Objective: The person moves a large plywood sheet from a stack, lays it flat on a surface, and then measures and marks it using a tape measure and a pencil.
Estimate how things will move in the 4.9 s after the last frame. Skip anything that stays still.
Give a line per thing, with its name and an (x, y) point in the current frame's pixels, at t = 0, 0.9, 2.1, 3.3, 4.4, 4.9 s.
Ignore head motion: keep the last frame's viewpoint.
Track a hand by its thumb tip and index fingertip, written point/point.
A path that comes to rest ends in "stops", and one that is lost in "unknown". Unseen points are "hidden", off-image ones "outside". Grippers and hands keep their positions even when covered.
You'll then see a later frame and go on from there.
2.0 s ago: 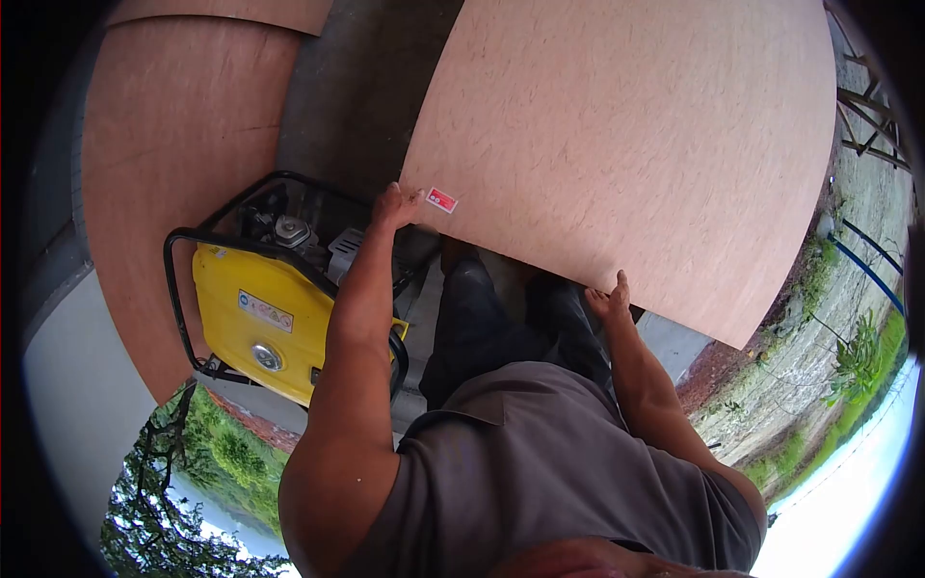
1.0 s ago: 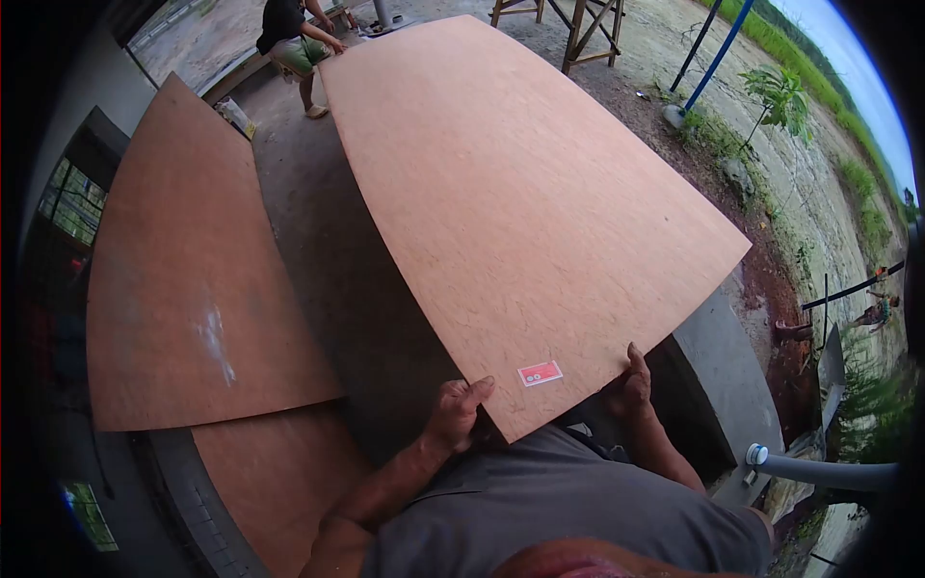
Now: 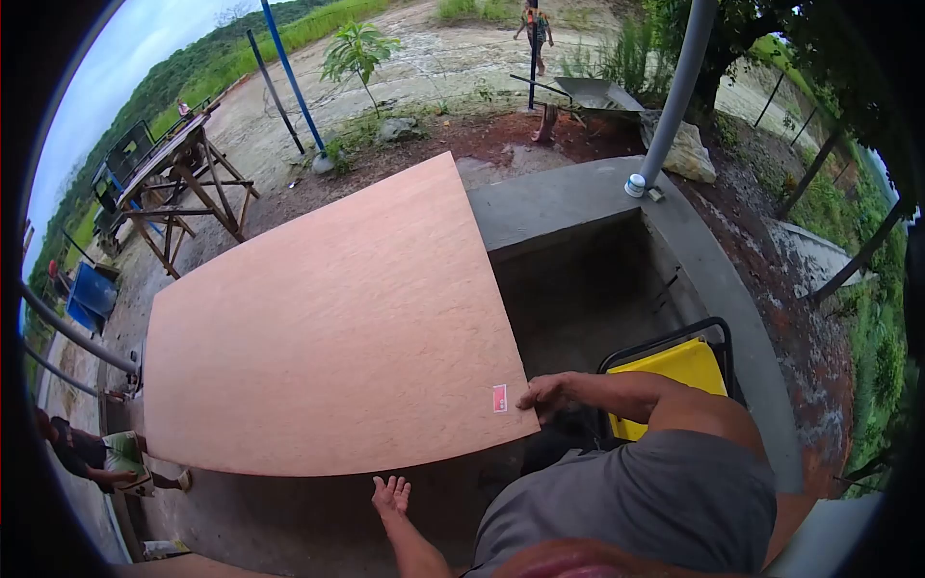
large plywood sheet with red sticker: (332, 332) (361, 298) (326, 324) stops
left hand: (371, 477)/(385, 479) (454, 416)/(456, 422) (449, 481)/(439, 477) (397, 565)/(396, 567) (287, 522)/(291, 525) (239, 533)/(242, 537)
right hand: (519, 408)/(519, 413) (544, 363)/(548, 366) (558, 376)/(565, 369) (459, 437)/(466, 433) (369, 433)/(382, 434) (235, 420)/(244, 407)

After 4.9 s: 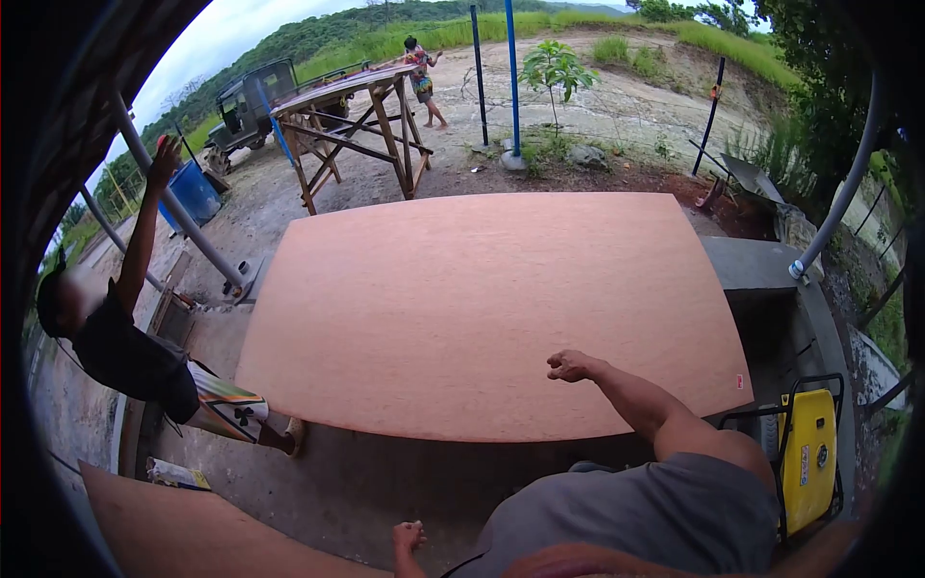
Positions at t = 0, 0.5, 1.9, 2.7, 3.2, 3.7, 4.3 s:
left hand: (421, 523)/(422, 527) (476, 533)/(472, 536) (485, 498)/(478, 504) (480, 514)/(476, 519) (478, 515)/(476, 520) (476, 504)/(470, 509) (481, 498)/(472, 503)
right hand: (550, 376)/(552, 364) (593, 437)/(596, 436) (598, 406)/(599, 402) (595, 274)/(601, 216) (610, 420)/(677, 414) (554, 281)/(541, 253) (637, 419)/(639, 418)

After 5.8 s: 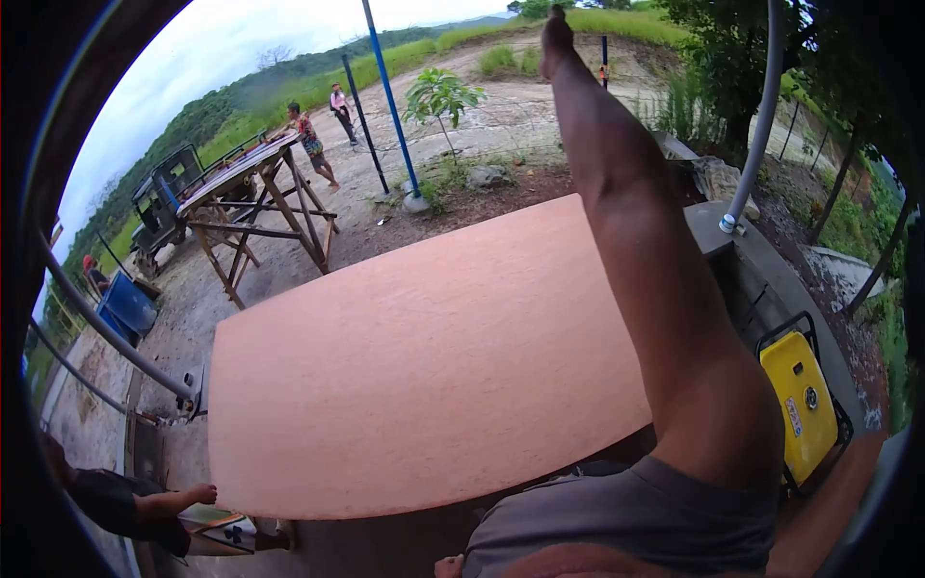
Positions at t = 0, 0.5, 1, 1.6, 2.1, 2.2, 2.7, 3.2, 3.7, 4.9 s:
left hand: (455, 549)/(455, 552) (447, 527)/(446, 530) (452, 553)/(450, 556) (459, 575)/outside (446, 560)/(443, 564) (445, 558)/(443, 562) (453, 559)/(451, 563) (463, 570)/(462, 575) stops
right hand: (483, 45)/(504, 26) outside (544, 305)/(550, 291) (499, 420)/(500, 407) (572, 439)/(580, 436) (575, 438)/(583, 436) (557, 440)/(564, 438) (544, 445)/(549, 441) (547, 448)/(553, 445) (552, 452)/(562, 447)

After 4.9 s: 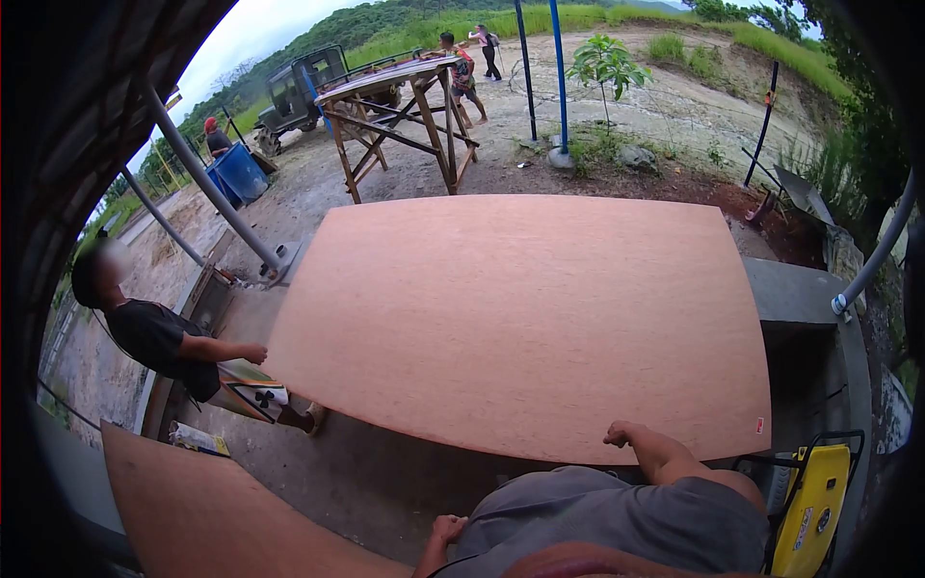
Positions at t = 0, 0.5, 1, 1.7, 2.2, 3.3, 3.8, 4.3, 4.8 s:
right hand: (605, 445)/(616, 445) (606, 445)/(613, 446) (605, 447)/(614, 450) (606, 449)/(612, 447) (602, 448)/(608, 448) (621, 453)/(611, 450) (613, 457)/(605, 453) (598, 453)/(596, 450) (635, 463)/(635, 469)

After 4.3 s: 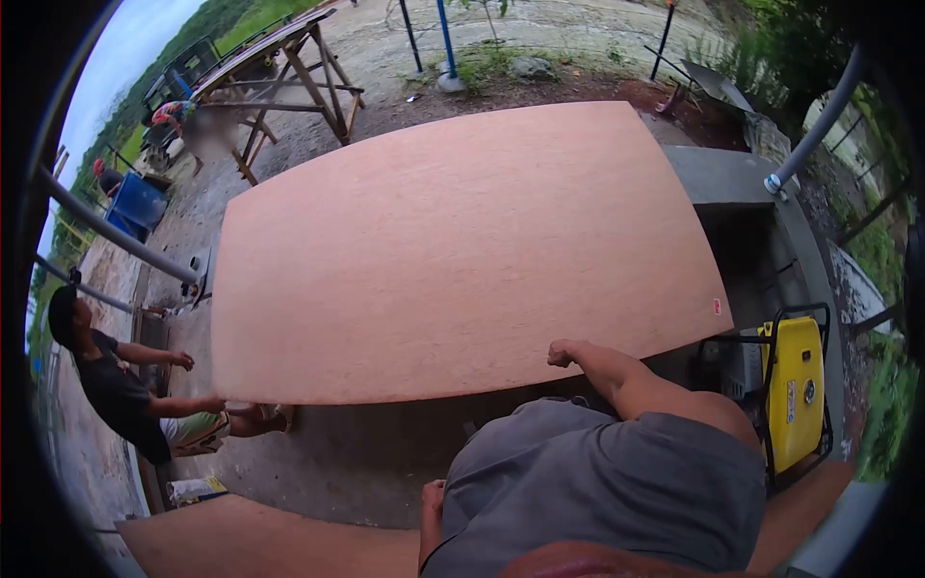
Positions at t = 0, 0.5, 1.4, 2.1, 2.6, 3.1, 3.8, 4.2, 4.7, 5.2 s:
yellow pencil: hidden hidden hidden hidden hidden hidden (220, 472) (175, 461) (141, 423) (126, 392)
left hand: (450, 481)/(448, 482) (456, 474)/(452, 479) (444, 466)/(442, 473) (433, 474)/(434, 474) outside (156, 538)/(155, 538) (222, 482)/(226, 481) (175, 468)/(180, 467) (139, 427)/(141, 424) (127, 385)/(131, 384)
right hand: (562, 367)/(559, 364) (603, 368)/(603, 373) (602, 370)/(602, 376) (572, 346)/(572, 348) (435, 403)/(444, 399) (378, 397)/(387, 394) (198, 450)/(200, 449) (172, 451)/(175, 449) (142, 414)/(148, 417) (137, 375)/(140, 378)

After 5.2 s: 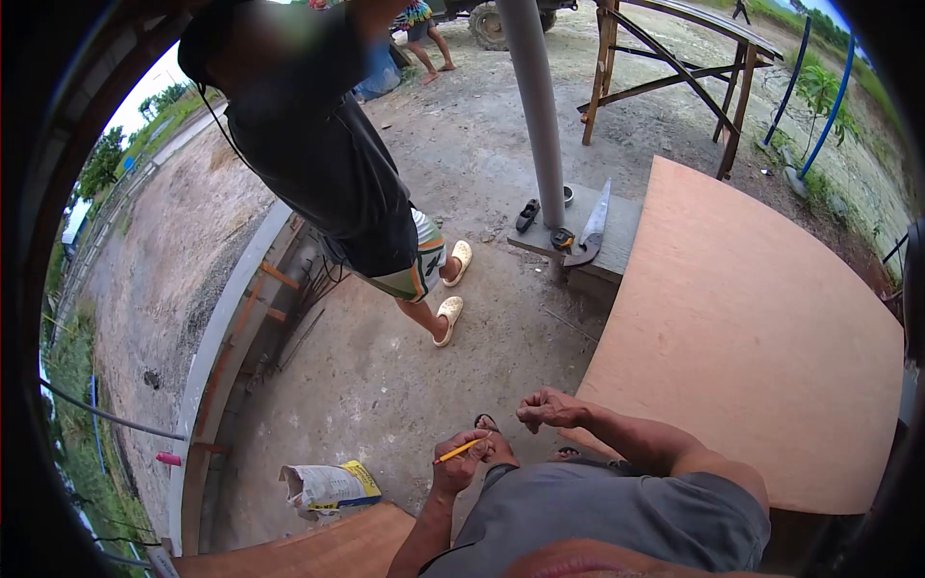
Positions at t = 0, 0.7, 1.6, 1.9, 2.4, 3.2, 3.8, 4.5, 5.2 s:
yellow pencil: (460, 451) (381, 364) hidden hidden (429, 262) (461, 226) (432, 290) outside outside
black and yellow tape measure: (562, 240) (562, 240) (562, 240) (562, 240) (557, 242) (478, 225) (467, 312) outside outside
left hand: (482, 441)/(487, 434) (392, 362)/(395, 365) (415, 260)/(409, 282) (433, 256)/(425, 276) (438, 259)/(431, 271) (473, 229)/(469, 236) (439, 300)/(452, 302) outside outside
right hand: (520, 413)/(528, 422) (566, 391)/(563, 387) (556, 236)/(571, 217) (552, 239)/(568, 222) (550, 242)/(564, 234) (471, 226)/(474, 203) (483, 296)/(466, 275) outside outside

